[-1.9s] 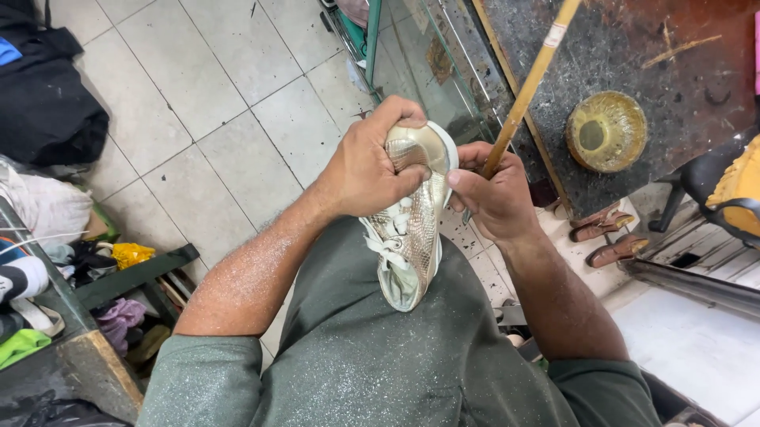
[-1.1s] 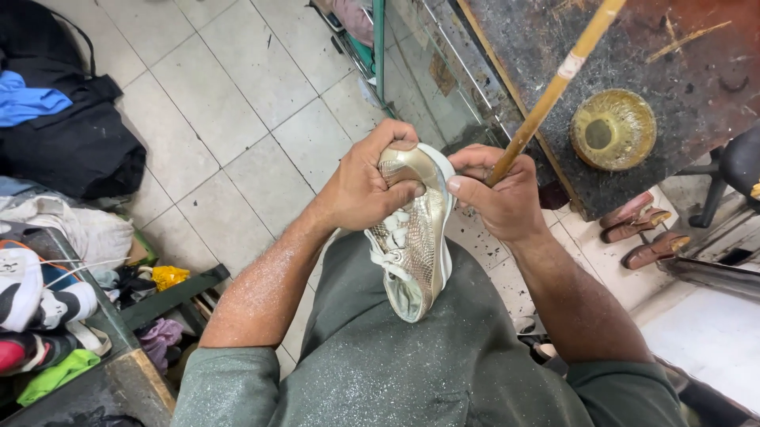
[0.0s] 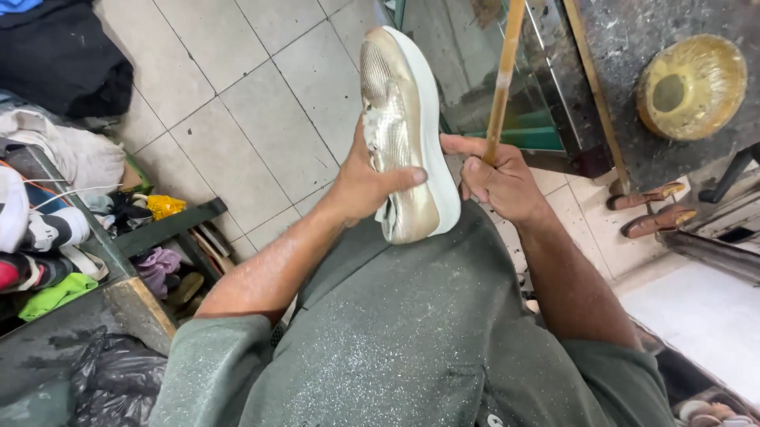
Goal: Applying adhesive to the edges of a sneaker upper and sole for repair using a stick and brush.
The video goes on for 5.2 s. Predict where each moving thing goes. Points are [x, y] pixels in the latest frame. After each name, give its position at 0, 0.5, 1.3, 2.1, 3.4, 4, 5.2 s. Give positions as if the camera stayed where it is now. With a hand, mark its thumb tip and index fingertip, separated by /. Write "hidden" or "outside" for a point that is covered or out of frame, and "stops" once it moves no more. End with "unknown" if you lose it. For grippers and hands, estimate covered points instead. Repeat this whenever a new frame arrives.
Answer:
gold sneaker with white sole: [406, 136] [389, 60] outside [367, 80] [416, 59] [450, 130] [415, 95]
long wooden-handled brush: [505, 77] [473, 69] outside outside outside outside outside
left hand: [444, 174]/[383, 103] [422, 93]/[334, 47] [415, 36]/outside [429, 101]/[447, 47] outside [483, 92]/[478, 68] [419, 76]/[408, 59]
right hand: [470, 159]/[447, 141] [423, 179]/[452, 96] [414, 115]/[447, 33] [424, 119]/[436, 35] [584, 131]/[546, 136] [759, 100]/outside outside

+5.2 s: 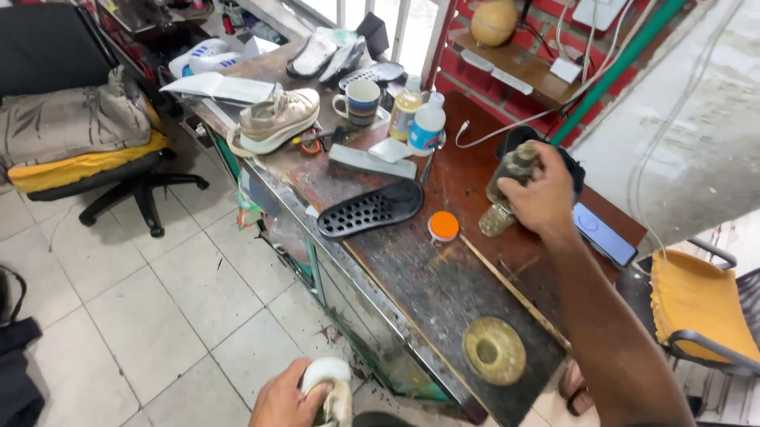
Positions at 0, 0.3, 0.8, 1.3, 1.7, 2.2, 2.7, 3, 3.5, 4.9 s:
gold sneaker with white sole: [327, 397] outside outside outside outside outside outside outside outside [426, 332]
long wooden-handled brush: [517, 293] [517, 293] [517, 293] [517, 293] [517, 293] [517, 293] [519, 310] [669, 380] [514, 295] [646, 326]
dark crusted glue bottle with nozzle: [513, 172] [575, 297] [549, 344] [538, 348] [558, 341] [543, 257] stops
left hand: [326, 383]/[317, 369] [383, 401]/[372, 385] outside/[385, 413] outside/[373, 415] outside/[368, 410] [388, 418]/[376, 400] [409, 386]/[395, 382] [413, 390]/[402, 384] [489, 424]/[472, 384] [493, 377]/[495, 359]
right hand: [503, 179]/[521, 150] [554, 309]/[579, 265] [546, 341]/[536, 326] [547, 339]/[528, 332] [552, 346]/[553, 319] [531, 253]/[562, 242] [578, 350]/[561, 323] [644, 365]/[649, 345] [515, 343]/[528, 335] [543, 330]/[545, 321]

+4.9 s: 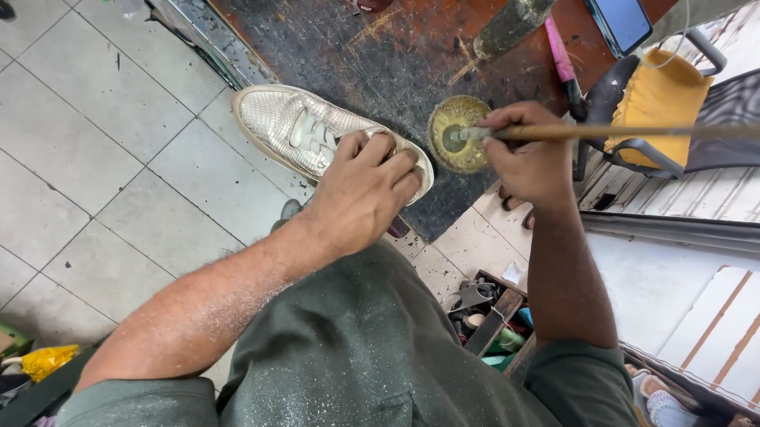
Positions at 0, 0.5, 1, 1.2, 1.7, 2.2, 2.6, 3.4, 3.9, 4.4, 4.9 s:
gold sneaker with white sole: [327, 140] [331, 147] [324, 151] [323, 146] [315, 150] stops
long wooden-handled brush: [617, 132] [623, 118] [560, 220] [474, 247] [432, 171] [524, 153] [489, 159] [428, 166] [422, 166] [504, 177] [423, 137]
left hand: [407, 193]/[414, 173] [407, 188]/[404, 184] [406, 182]/[398, 187] [410, 192]/[405, 180] [399, 185]/[396, 189] [401, 191]/[398, 191] [402, 189]/[398, 190] [402, 192]/[399, 188] [401, 189]/[397, 188] [400, 186]/[396, 189] [396, 182]/[395, 188]
right hand: [483, 137]/[488, 127] [495, 120]/[516, 114] [518, 148]/[540, 147] [512, 173]/[553, 149] [463, 155]/[509, 121] [433, 150]/[467, 119] [432, 159]/[458, 130] [427, 166]/[450, 139] [428, 161]/[451, 134] [423, 153]/[454, 133] [427, 154]/[441, 128]

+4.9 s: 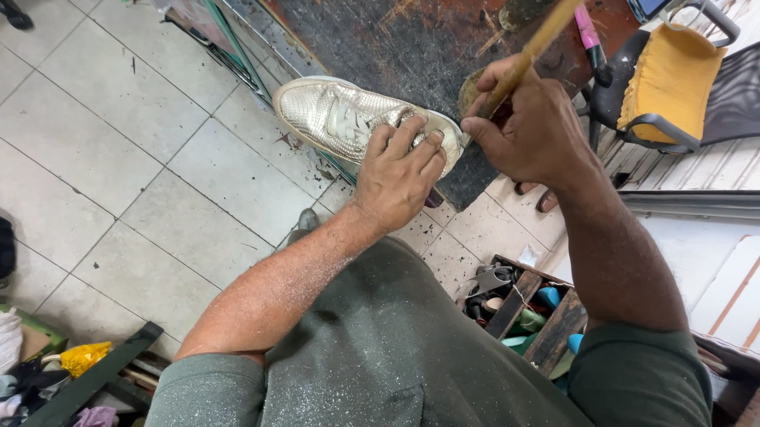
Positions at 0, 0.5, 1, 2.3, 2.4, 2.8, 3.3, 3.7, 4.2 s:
gold sneaker with white sole: [363, 123] [362, 122] [363, 126] [364, 219] [361, 215] [361, 213] [382, 226] [388, 232] [386, 235]
long wooden-handled brush: [531, 51] [512, 61] [516, 54] [508, 55] [587, 82] [673, 87] [634, 33] [607, 137] [590, 143]
left hand: [440, 146]/[438, 153] [438, 147]/[438, 151] [436, 149]/[436, 152] [394, 173]/[372, 152] [389, 164]/[366, 146] [374, 142]/[361, 135] [413, 174]/[385, 135] [426, 176]/[389, 132] [427, 178]/[390, 136]
right hand: [467, 118]/[482, 91] [465, 124]/[476, 92] [455, 108]/[465, 96] [432, 159]/[437, 148] [488, 145]/[475, 159] [544, 93]/[550, 89] [511, 90]/[520, 81] [481, 148]/[512, 134] [450, 152]/[472, 141]

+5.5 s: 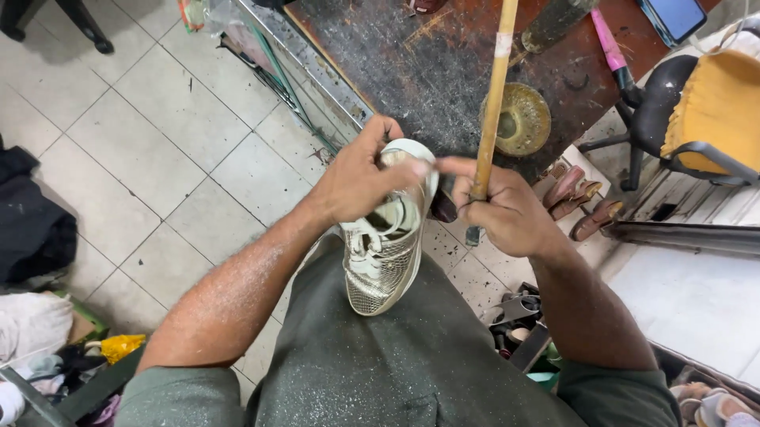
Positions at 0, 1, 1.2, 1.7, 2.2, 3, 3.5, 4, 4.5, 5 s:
gold sneaker with white sole: [387, 228] [400, 222] [400, 227] stops
long wooden-handled brush: [494, 101] [608, 62] [605, 59] [626, 187] [615, 182] [610, 192] [610, 188] [609, 186] [605, 194] [588, 133]
left hand: [425, 176]/[406, 145] [419, 170]/[397, 147] [422, 178]/[411, 160] [429, 184]/[418, 157] [428, 182]/[419, 158] [429, 181]/[419, 158] [430, 180]/[417, 157] [430, 179]/[417, 156] [427, 179]/[419, 156] [426, 180]/[416, 167]
right hand: [466, 213]/[437, 177] [523, 114]/[538, 94] [524, 112]/[537, 96] [486, 172]/[522, 164] [470, 167]/[502, 163] [462, 167]/[490, 169] [461, 168]/[488, 171] [461, 164]/[486, 165] [459, 166]/[482, 168] [452, 168]/[472, 161]

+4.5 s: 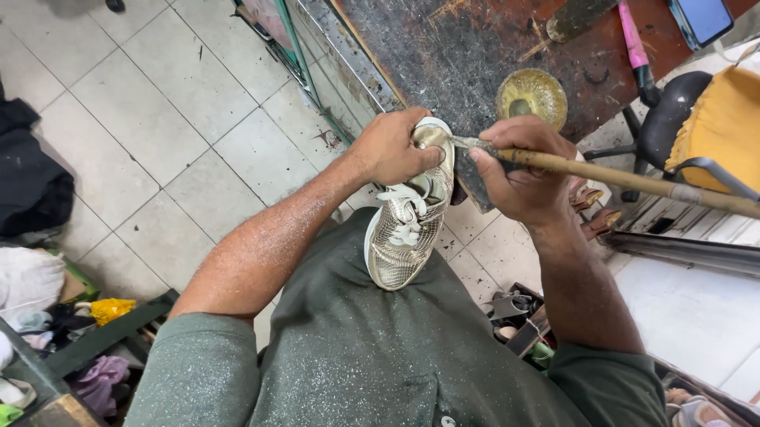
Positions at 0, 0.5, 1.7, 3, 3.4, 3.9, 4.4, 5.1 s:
gold sneaker with white sole: [411, 204] [409, 207] [376, 195] [372, 196] [373, 199] [374, 200] [373, 200] [360, 183]
long wooden-handled brush: [617, 178] [607, 115] [527, 93] [569, 87] [552, 144] [545, 130] [543, 129] [469, 113]
left hand: [438, 156]/[431, 133] [437, 156]/[427, 142] [389, 171]/[367, 99] [386, 142]/[368, 112] [399, 142]/[368, 107] [400, 150]/[372, 112] [401, 151]/[372, 113] [353, 132]/[342, 104]
right hand: [472, 141]/[496, 144] [466, 143]/[487, 137] [472, 142]/[452, 155] [492, 147]/[463, 152] [432, 143]/[454, 132] [419, 138]/[437, 127] [419, 131]/[433, 123] [419, 186]/[410, 178]

